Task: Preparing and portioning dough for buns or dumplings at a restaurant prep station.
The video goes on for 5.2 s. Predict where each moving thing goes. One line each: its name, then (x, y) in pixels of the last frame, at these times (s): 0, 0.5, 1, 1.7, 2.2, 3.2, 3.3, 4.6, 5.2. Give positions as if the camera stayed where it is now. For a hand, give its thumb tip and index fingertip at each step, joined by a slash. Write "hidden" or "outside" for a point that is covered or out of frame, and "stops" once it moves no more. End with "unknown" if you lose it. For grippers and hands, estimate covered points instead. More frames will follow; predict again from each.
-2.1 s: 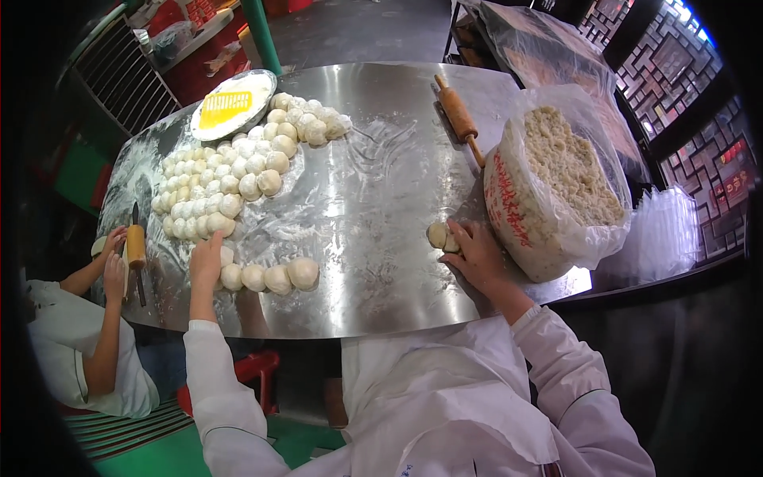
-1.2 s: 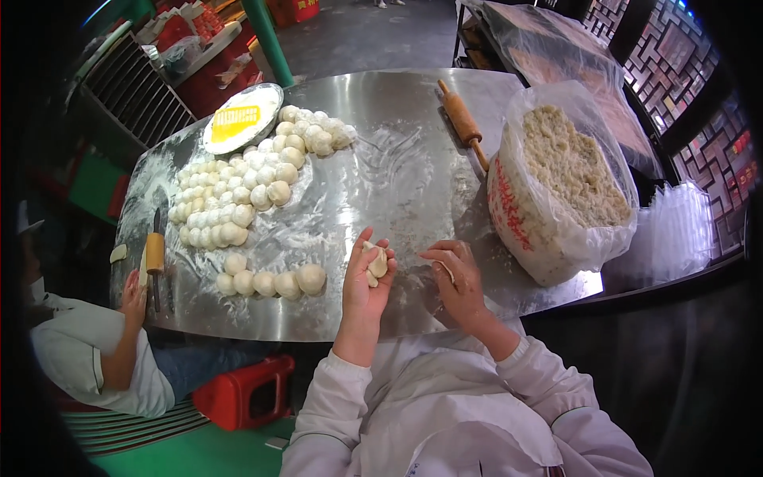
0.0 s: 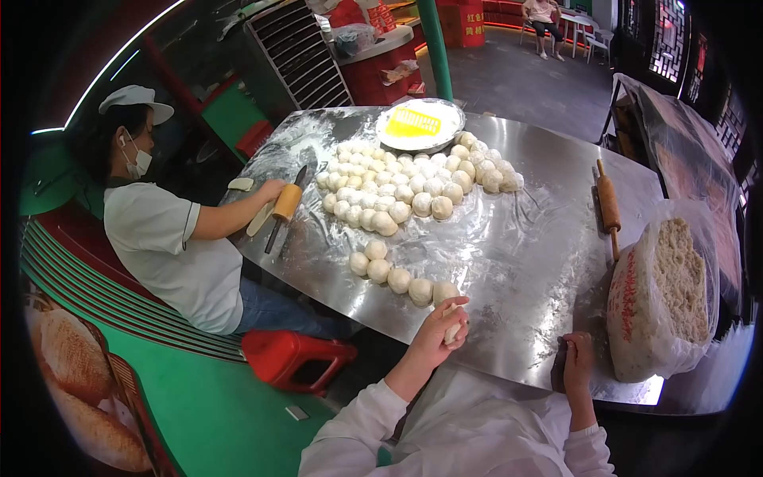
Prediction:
handful of dough scraps: (452, 327) (365, 287) (276, 199) (279, 183) (279, 183) (279, 183) (279, 183) hidden hidden
left hand: (455, 305)/(460, 309) (354, 280)/(364, 274) (263, 203)/(275, 203) (370, 298)/(373, 290) (428, 327)/(428, 328) (455, 323)/(453, 320) (457, 325)/(455, 323) (395, 313)/(401, 307) (359, 278)/(365, 283)

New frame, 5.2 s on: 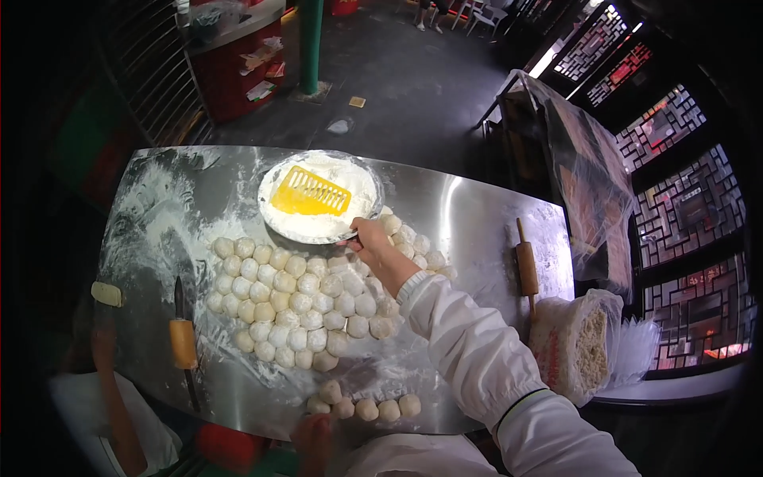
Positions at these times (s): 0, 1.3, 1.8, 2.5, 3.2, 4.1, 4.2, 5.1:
metal flour bowl with yellow scraper: (320, 197) (482, 245) stops
bunch of round dough balls: (330, 402) (328, 393) (327, 371) (263, 228) (263, 233) hidden hidden hidden
bunch of round dough balls: (389, 409) hidden (355, 371) (291, 245) (300, 247) hidden hidden hidden
left hand: (322, 423)/(326, 420) (332, 421)/(333, 394) (339, 389)/(337, 365) (266, 236)/(270, 216) (269, 347)/(265, 323) (263, 401)/(258, 387) (264, 397)/(259, 383) (267, 229)/(264, 216)
right hand: (349, 226)/(343, 227) (368, 426)/(352, 407) (365, 384)/(344, 361) (297, 262)/(287, 240) (462, 281)/(463, 275) (239, 210)/(236, 199) (239, 202)/(234, 190) (474, 317)/(463, 317)

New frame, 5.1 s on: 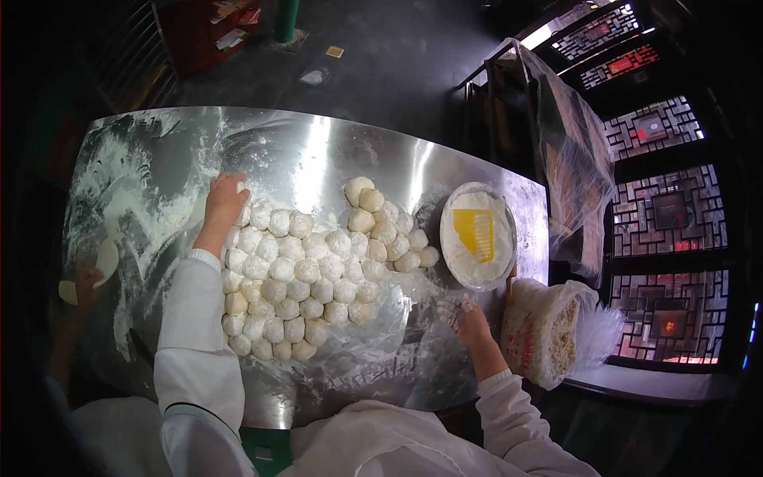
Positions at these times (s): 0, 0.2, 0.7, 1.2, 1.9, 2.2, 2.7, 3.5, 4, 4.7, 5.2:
metal flour bowl with yellow scraper: (477, 236) (477, 236) (479, 206) (286, 142) (254, 149) stops
floured dough ball: (240, 191) (215, 178) (184, 229) (184, 232) (184, 232) (184, 232) (184, 232) (184, 232) (184, 232) hidden hidden
round dough bun: (371, 199) (371, 199) (371, 199) (373, 199) (376, 200) (375, 196) (328, 216) (324, 221) (324, 221) hidden hidden
left hand: (245, 193)/(242, 177) (219, 176)/(215, 166) (181, 239)/(171, 223) (227, 303)/(222, 286) (263, 307)/(266, 293) (262, 316)/(264, 301) (264, 311)/(267, 296) (255, 322)/(258, 306) (264, 331)/(266, 316) (381, 361)/(387, 344) (448, 369)/(457, 352)
right hand: (462, 295)/(450, 294) (482, 287)/(473, 280) (484, 250)/(485, 245) (336, 171)/(331, 168) (372, 207)/(385, 190) (377, 193)/(385, 181) (326, 228)/(325, 209) (379, 196)/(378, 185) (400, 228)/(403, 213) (456, 328)/(472, 316) (472, 359)/(480, 340)

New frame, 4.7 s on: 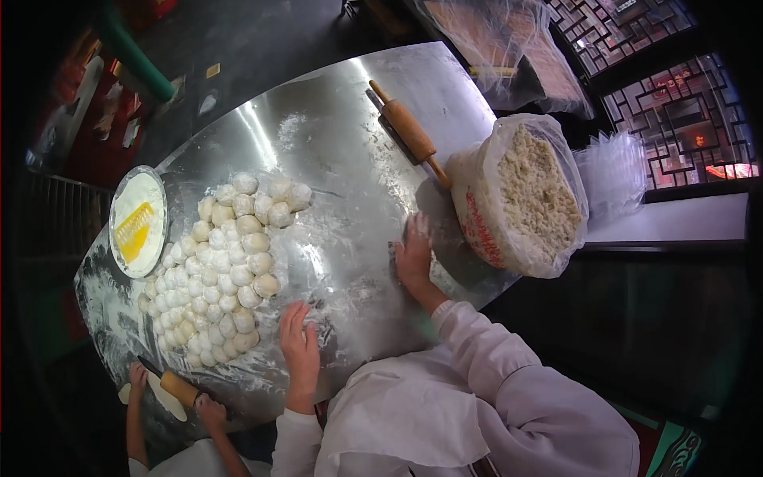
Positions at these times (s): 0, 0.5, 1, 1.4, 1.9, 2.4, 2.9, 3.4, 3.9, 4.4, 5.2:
clear plastic bag of crumbly filling: (519, 197) (519, 197) (519, 197) (519, 197) (519, 197) (519, 197) (519, 198) (532, 193) (540, 193) (571, 182) (527, 188)
wooden rolling pin: (408, 130) (408, 130) (408, 130) (408, 130) (408, 130) (380, 149) (318, 224) stops
left hand: (309, 325)/(305, 307) (420, 296)/(419, 273) (376, 335)/(370, 312) (308, 356)/(299, 342) (403, 217)/(393, 205) (374, 205)/(369, 206) (403, 266)/(390, 252) (453, 287)/(449, 282) (484, 261)/(467, 240) (508, 201)/(512, 205) (434, 214)/(430, 203)
right hand: (403, 247)/(412, 225) (446, 271)/(442, 245) (451, 273)/(447, 247) (446, 274)/(442, 248) (491, 285)/(487, 271) (542, 214)/(534, 212) (526, 175)/(516, 169) (537, 201)/(537, 193) (529, 249)/(525, 239) (538, 215)/(529, 206) (534, 193)/(524, 183)

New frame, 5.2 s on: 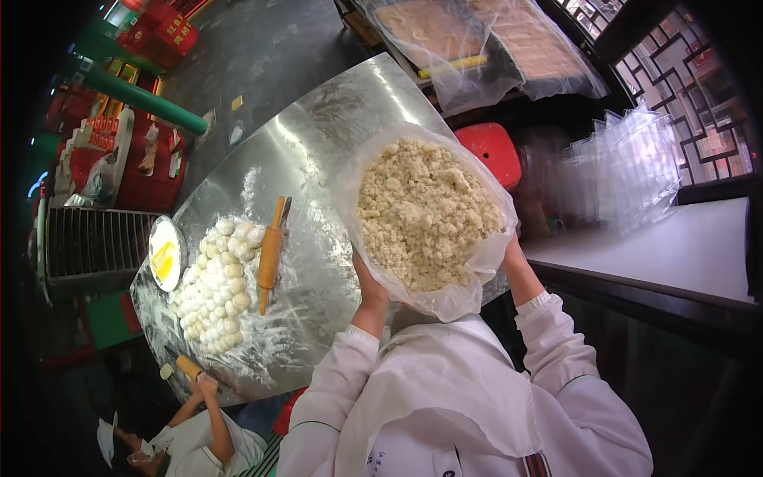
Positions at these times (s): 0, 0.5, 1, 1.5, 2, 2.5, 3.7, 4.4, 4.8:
clear plastic bag of crumbly filling: (426, 221) (436, 219) (424, 220) (364, 337) (289, 366) (366, 316) (354, 279) (336, 273) (336, 276)
left hand: (357, 247)/(365, 234) (376, 197)/(376, 186) (376, 111)/(386, 120) (279, 260)/(282, 277) (366, 321)/(364, 298) (370, 303)/(360, 295) (339, 217)/(345, 221) (375, 223)/(382, 233) (381, 232)/(376, 223)
right hand: (486, 212)/(479, 200) (487, 213)/(493, 188) (474, 282)/(472, 267) (546, 268)/(535, 249) (349, 324)/(343, 313) (383, 248)/(384, 222) (382, 260)/(377, 258) (401, 236)/(391, 227) (390, 242)/(385, 231)

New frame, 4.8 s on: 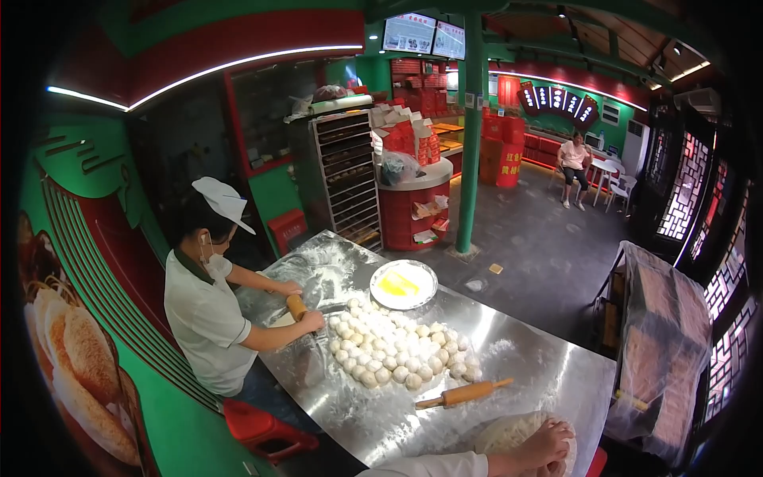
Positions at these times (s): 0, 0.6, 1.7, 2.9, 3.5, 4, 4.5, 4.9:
clear plastic bag of crumbly filling: (525, 446) (524, 459) (524, 452) (536, 452) (611, 451) (615, 455) (600, 451) (594, 452)
left hand: (566, 447)/(568, 442) (533, 458)/(536, 453) (543, 451)/(545, 454) (492, 452)/(499, 452) (520, 459)/(535, 432) (503, 466)/(526, 436) stops
right hand: (546, 457)/(547, 450) (532, 463)/(530, 460) (539, 465)/(547, 460) (547, 459)/(543, 461) (637, 457)/(636, 461) (658, 443)/(659, 451) (608, 447)/(606, 453) (608, 447)/(604, 453)

